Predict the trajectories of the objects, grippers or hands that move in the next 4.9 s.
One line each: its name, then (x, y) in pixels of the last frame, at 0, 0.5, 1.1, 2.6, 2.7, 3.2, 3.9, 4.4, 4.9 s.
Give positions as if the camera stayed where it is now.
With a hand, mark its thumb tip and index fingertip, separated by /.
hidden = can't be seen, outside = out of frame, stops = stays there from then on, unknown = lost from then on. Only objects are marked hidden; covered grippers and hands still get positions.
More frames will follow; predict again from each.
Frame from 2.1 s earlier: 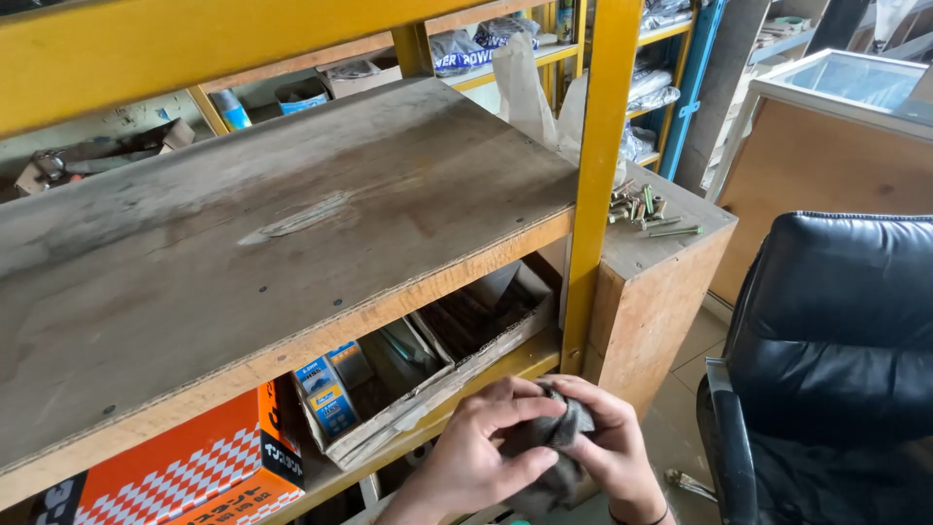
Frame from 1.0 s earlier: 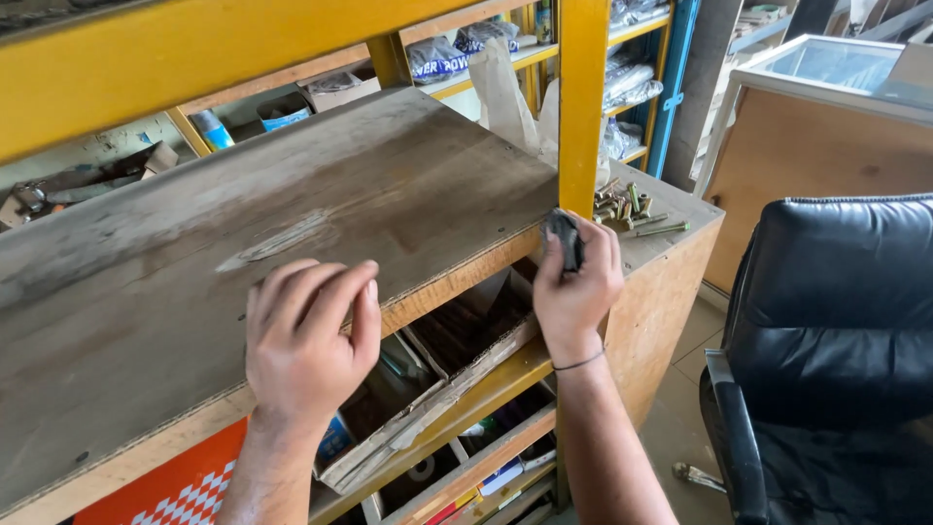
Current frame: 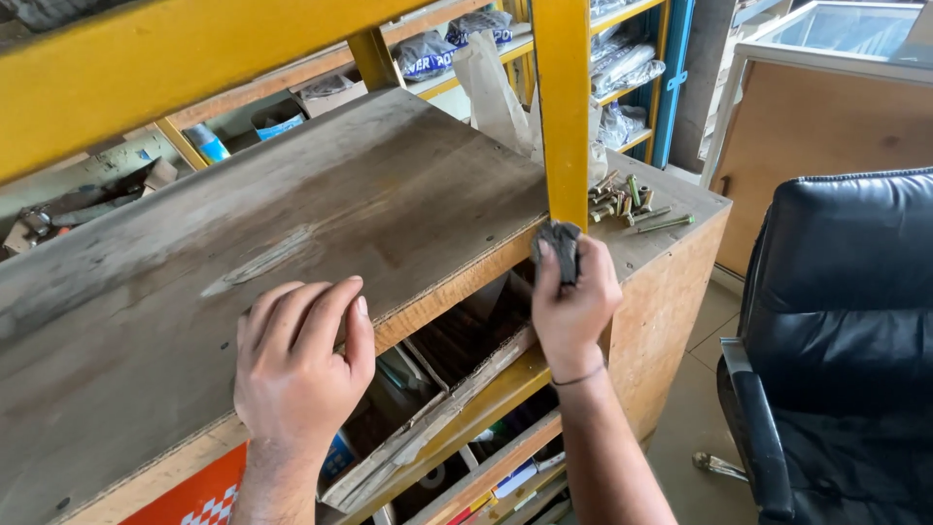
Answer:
dark grey cleaning cloth: (558, 249) (484, 298) (526, 265) (488, 428) (496, 436) (514, 429) (506, 283) (533, 256) (485, 304)
left hand: (351, 296)/(357, 287) (348, 296)/(355, 287) (345, 297)/(353, 288) (461, 426)/(454, 395) (489, 445)/(475, 395) (508, 428)/(512, 399) (367, 292)/(365, 271) (364, 288)/(358, 263) (360, 286)/(351, 263)
right hand: (547, 244)/(563, 245) (472, 298)/(482, 290) (512, 260)/(527, 255) (493, 383)/(465, 366) (512, 390)/(478, 376) (543, 428)/(532, 409) (492, 281)/(509, 264) (516, 245)/(533, 231) (471, 302)/(485, 282)

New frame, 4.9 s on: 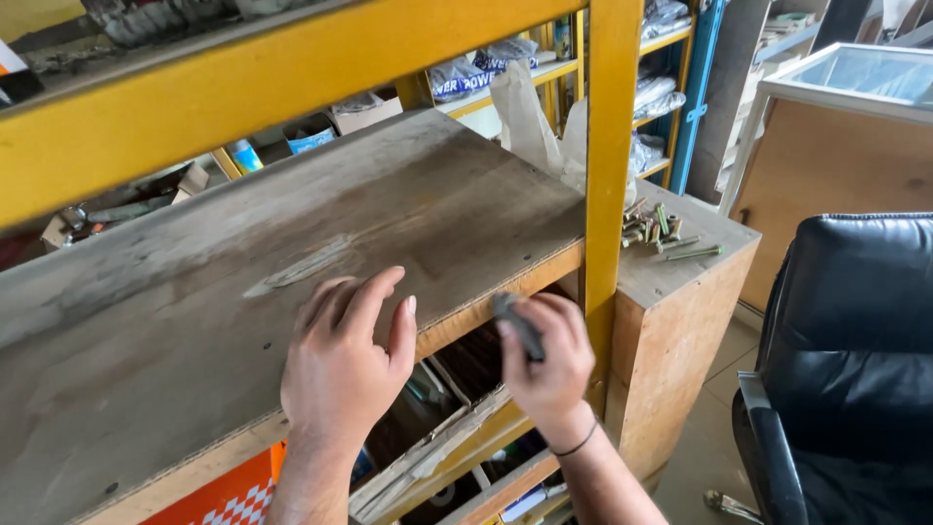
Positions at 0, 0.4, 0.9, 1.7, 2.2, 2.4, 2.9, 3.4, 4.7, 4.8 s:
dark grey cleaning cloth: (519, 324) (543, 315) (518, 321) (510, 334) (491, 333) (516, 321) (473, 345) (509, 334) (469, 355) (460, 359)
left hand: (404, 298)/(397, 276) (406, 302)/(398, 280) (406, 301)/(400, 278) (406, 298)/(400, 276) (404, 299)/(398, 277) (403, 301)/(396, 280) (404, 301)/(399, 278) (401, 306)/(396, 283) (402, 331)/(391, 340) (400, 326)/(393, 342)
right hand: (506, 321)/(520, 303) (531, 310)/(545, 298) (500, 310)/(509, 304) (498, 325)/(505, 320) (476, 322)/(483, 311) (507, 314)/(514, 304) (458, 337)/(467, 327) (500, 328)/(509, 317) (457, 347)/(463, 334) (447, 351)/(452, 336)

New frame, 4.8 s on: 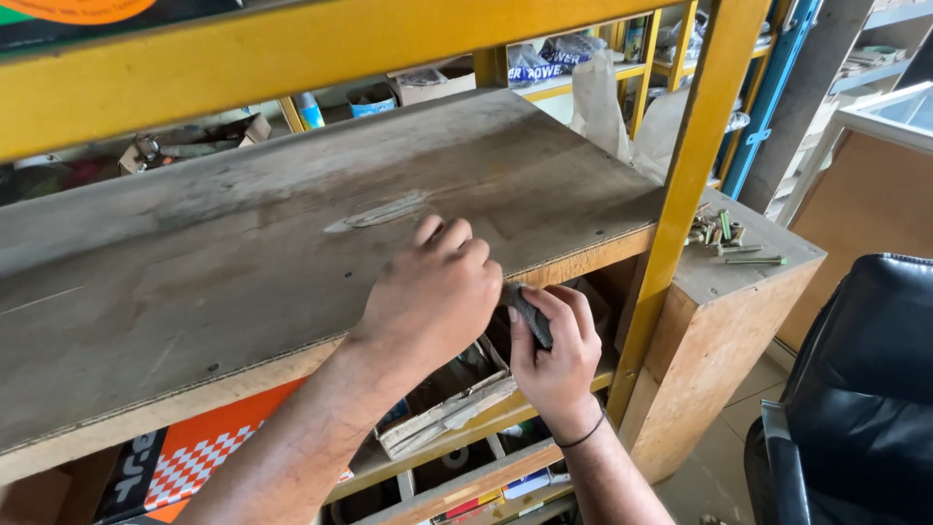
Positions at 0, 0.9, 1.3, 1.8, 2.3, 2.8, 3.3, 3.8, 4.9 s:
dark grey cleaning cloth: (529, 314) (522, 306) (526, 309) (525, 308) (543, 317) (587, 337) (617, 371) (613, 382) (514, 322)
left hand: (481, 274)/(471, 288) (467, 272)/(471, 285) (483, 277)/(481, 289) (474, 287)/(472, 288) (490, 282)/(482, 286) (481, 286)/(502, 287) (521, 365)/(515, 385) (438, 362)/(460, 383) (432, 284)/(434, 261)
right hand: (517, 305)/(526, 292) (509, 292)/(519, 279) (510, 295)/(520, 281) (508, 294)/(518, 279) (528, 306)/(537, 292) (572, 330)/(584, 315) (604, 365)/(617, 353) (600, 375)/(613, 362) (505, 312)/(511, 303)

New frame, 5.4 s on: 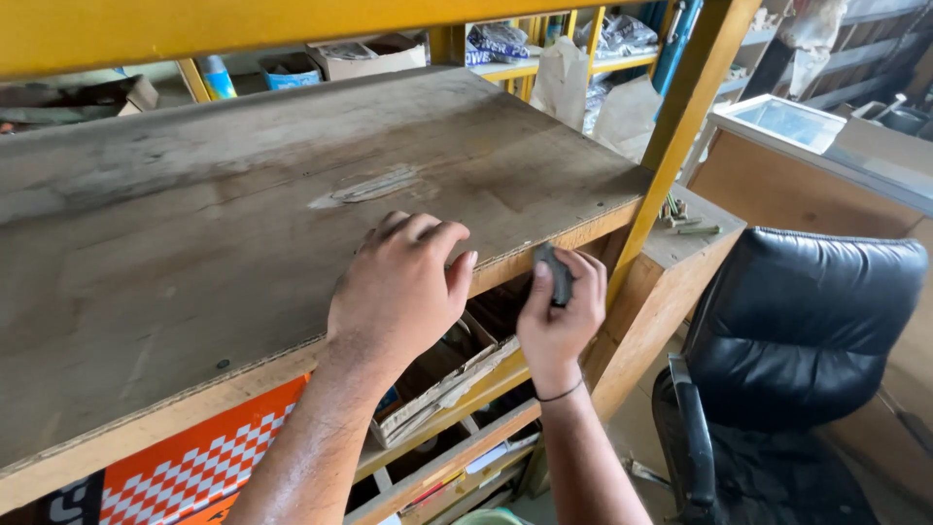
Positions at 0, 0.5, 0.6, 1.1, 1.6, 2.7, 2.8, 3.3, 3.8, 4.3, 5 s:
dark grey cleaning cloth: (554, 274) (494, 311) (521, 289) (454, 373) (554, 474) (543, 283) (521, 278) (512, 301) (536, 274) (453, 315) (465, 321)
left hand: (463, 257)/(461, 237) (469, 265)/(467, 258) (464, 261)/(464, 257) (466, 260)/(466, 254) (551, 478)/(543, 423) (340, 280)/(354, 270) (357, 280)/(362, 267) (366, 277)/(359, 264) (369, 278)/(360, 271) (368, 279)/(359, 272) (369, 287)/(361, 271)
right hand: (547, 264)/(556, 256) (486, 299)/(493, 288) (517, 278)/(527, 269) (433, 361)/(434, 345) (558, 470)/(567, 420) (544, 275)/(556, 261) (505, 283)/(519, 266) (518, 320)/(512, 291) (536, 292)/(529, 264) (457, 344)/(424, 328) (460, 328)/(458, 320)

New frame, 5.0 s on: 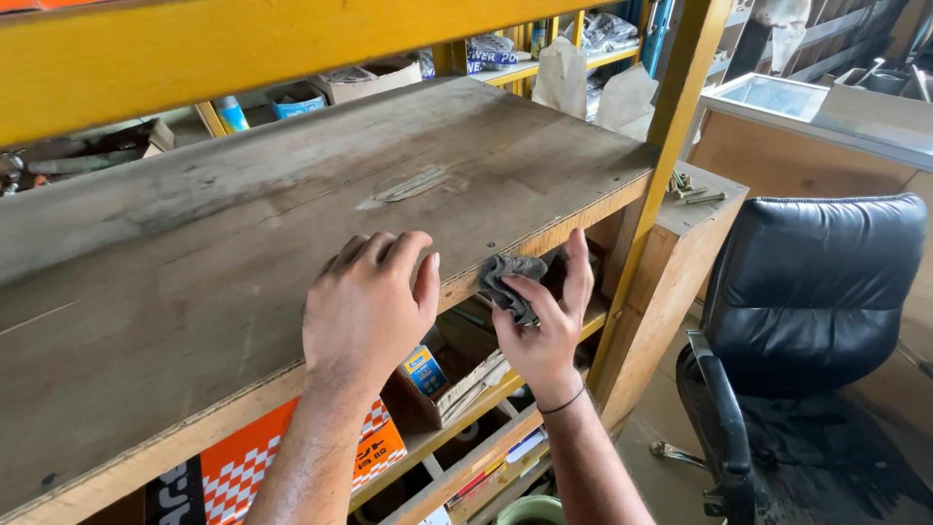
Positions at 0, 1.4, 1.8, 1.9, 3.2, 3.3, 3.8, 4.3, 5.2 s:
dark grey cleaning cloth: (512, 284) (524, 265) (509, 271) (494, 299) (460, 313) (474, 312) (474, 289) (454, 336) (458, 314)
right hand: (507, 292)/(507, 283) (528, 268)/(526, 250) (509, 286)/(506, 267) (498, 309)/(495, 291) (461, 322)/(453, 306) (481, 321)/(474, 304) (478, 298)/(473, 280) (460, 338)/(446, 320) (461, 322)/(452, 300)

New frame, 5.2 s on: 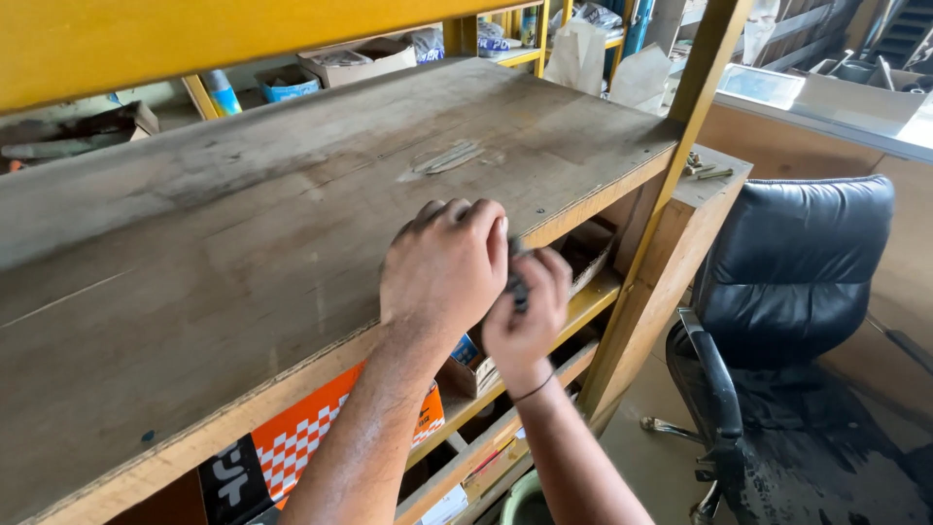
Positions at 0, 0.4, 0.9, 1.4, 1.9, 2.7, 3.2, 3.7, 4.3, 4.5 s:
dark grey cleaning cloth: (516, 277) (486, 320) (583, 427) (592, 466) (553, 447) (473, 458) (538, 434) (592, 421) (531, 434) (499, 425)
left hand: (499, 222)/(489, 224) (497, 217)/(491, 219) (574, 435)/(571, 408) (579, 449)/(563, 443) (532, 463)/(526, 455) (486, 401)/(488, 373) (511, 419)/(515, 409) (529, 422)/(545, 434) (515, 428)/(480, 432) (467, 396)/(449, 406)
right hand: (517, 285)/(511, 263) (488, 321)/(476, 303) (584, 422)/(576, 417) (621, 449)/(579, 430) (592, 433)/(563, 412) (500, 481)/(493, 480) (552, 419)/(547, 426) (642, 408)/(639, 418) (563, 412)/(487, 371) (538, 419)/(487, 395)

